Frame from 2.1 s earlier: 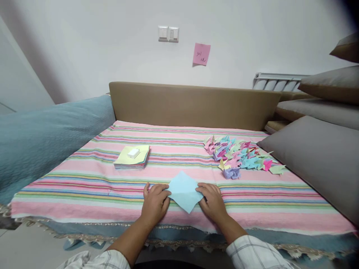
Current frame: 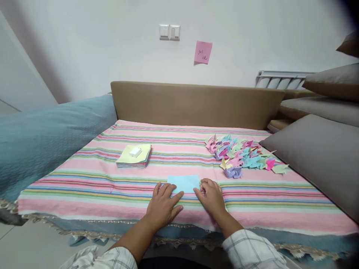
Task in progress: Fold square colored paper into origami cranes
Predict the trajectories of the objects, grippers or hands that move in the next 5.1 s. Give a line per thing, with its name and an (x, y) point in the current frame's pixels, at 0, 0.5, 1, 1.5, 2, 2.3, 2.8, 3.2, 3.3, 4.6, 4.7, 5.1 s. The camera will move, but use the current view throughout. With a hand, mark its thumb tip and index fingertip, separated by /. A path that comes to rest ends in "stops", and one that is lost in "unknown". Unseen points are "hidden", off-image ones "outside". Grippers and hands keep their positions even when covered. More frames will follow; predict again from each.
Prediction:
left hand: (181, 207)/(184, 193) (181, 206)/(184, 193) (171, 193)/(170, 196) (169, 195)/(166, 181) (169, 195)/(169, 183) (170, 194)/(173, 193) (167, 193)/(170, 190) (169, 190)/(166, 191) (169, 187)/(165, 191) (174, 200)/(178, 190) stops
right hand: (196, 189)/(201, 193) (189, 189)/(196, 184) (198, 189)/(197, 187) (200, 193)/(198, 194) (204, 197)/(198, 196) (194, 203)/(189, 203) (205, 192)/(196, 188) (201, 191)/(200, 191) (200, 189)/(201, 191) (190, 195)/(187, 189) (183, 198)/(180, 190) (187, 198)/(186, 191)

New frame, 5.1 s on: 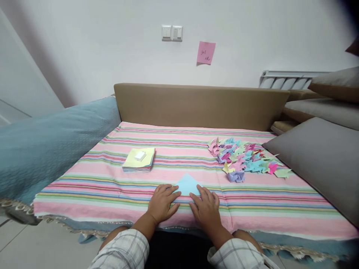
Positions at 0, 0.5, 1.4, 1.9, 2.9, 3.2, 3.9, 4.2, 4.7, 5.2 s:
left hand: (179, 204)/(183, 194) (177, 200)/(180, 193) (173, 193)/(173, 187) (172, 193)/(168, 196) (172, 184)/(170, 186) (174, 187)/(171, 183) (173, 197)/(182, 189) (176, 197)/(183, 191) (178, 196)/(182, 193) (175, 197)/(179, 189)
right hand: (192, 202)/(190, 195) (209, 199)/(206, 195) (205, 196)/(205, 190) (204, 198)/(203, 199) (188, 195)/(185, 190) (187, 190)/(186, 184) (189, 189)/(187, 188) (192, 190)/(190, 193) (187, 193)/(183, 189) (186, 195)/(183, 193)

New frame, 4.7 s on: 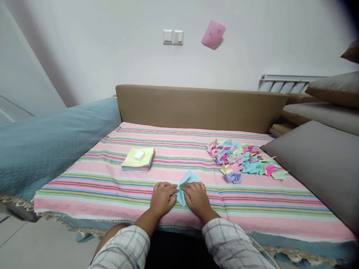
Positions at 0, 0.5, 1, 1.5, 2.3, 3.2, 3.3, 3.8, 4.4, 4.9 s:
light blue origami paper: (184, 186) (183, 187) (185, 189) (185, 189) (182, 193) (182, 191) (183, 191) (183, 193) stops
left hand: (175, 196)/(179, 192) (172, 197)/(177, 188) (177, 196)/(177, 182) (176, 195)/(177, 182) (177, 196)/(179, 182) (176, 196)/(177, 181) (176, 196)/(177, 181) (174, 197)/(181, 185) (174, 197)/(182, 187) (173, 197)/(179, 188)
right hand: (185, 192)/(181, 189) (183, 194)/(180, 192) (196, 188)/(195, 183) (199, 183)/(196, 173) (194, 185)/(185, 183) (189, 183)/(182, 183) (189, 184)/(182, 184) (192, 186)/(185, 187) (186, 190)/(181, 185) (188, 189)/(184, 189)

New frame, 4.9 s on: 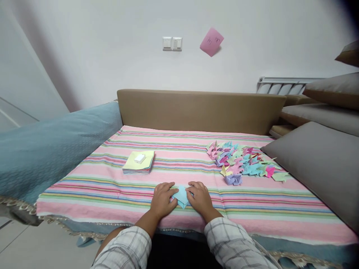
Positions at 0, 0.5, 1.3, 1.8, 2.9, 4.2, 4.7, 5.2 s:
left hand: (174, 199)/(179, 191) (171, 197)/(176, 196) (175, 202)/(186, 198) (180, 208)/(183, 204) (174, 199)/(180, 198) (172, 196)/(173, 195) (175, 198)/(178, 196) (174, 198)/(179, 194)
right hand: (189, 192)/(185, 191) (192, 194)/(189, 195) (189, 195)/(192, 196) (190, 195)/(192, 196) (189, 192)/(185, 187) (188, 196)/(185, 192) (186, 198)/(182, 193) (186, 198)/(184, 193)

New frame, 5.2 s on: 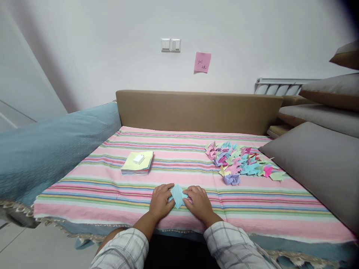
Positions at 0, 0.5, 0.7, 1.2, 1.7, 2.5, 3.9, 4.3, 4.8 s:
left hand: (173, 199)/(177, 195) (173, 198)/(177, 194) (172, 198)/(177, 194) (175, 197)/(180, 192) (177, 194)/(180, 190) (177, 190)/(178, 184) (182, 201)/(182, 187) (185, 201)/(185, 189) (185, 201)/(186, 189)
right hand: (185, 198)/(183, 193) (184, 199)/(181, 195) (184, 199)/(180, 194) (184, 199)/(181, 193) (185, 199)/(182, 194) (184, 199)/(182, 194) (188, 197)/(186, 191) (193, 195)/(191, 184) (191, 196)/(189, 196)

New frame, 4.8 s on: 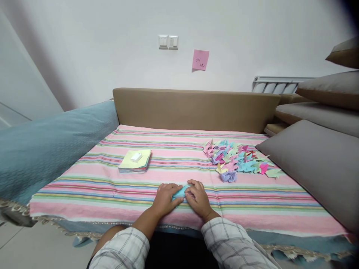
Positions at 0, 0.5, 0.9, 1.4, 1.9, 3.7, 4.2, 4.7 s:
left hand: (182, 199)/(183, 187) (178, 195)/(176, 198) (177, 198)/(174, 200) (177, 197)/(175, 200) (177, 197)/(175, 199) (179, 197)/(182, 195) stops
right hand: (188, 193)/(186, 194) (187, 192)/(187, 195) (186, 194)/(187, 196) (186, 194)/(187, 197) (187, 192)/(187, 193) (196, 204)/(193, 208) unknown

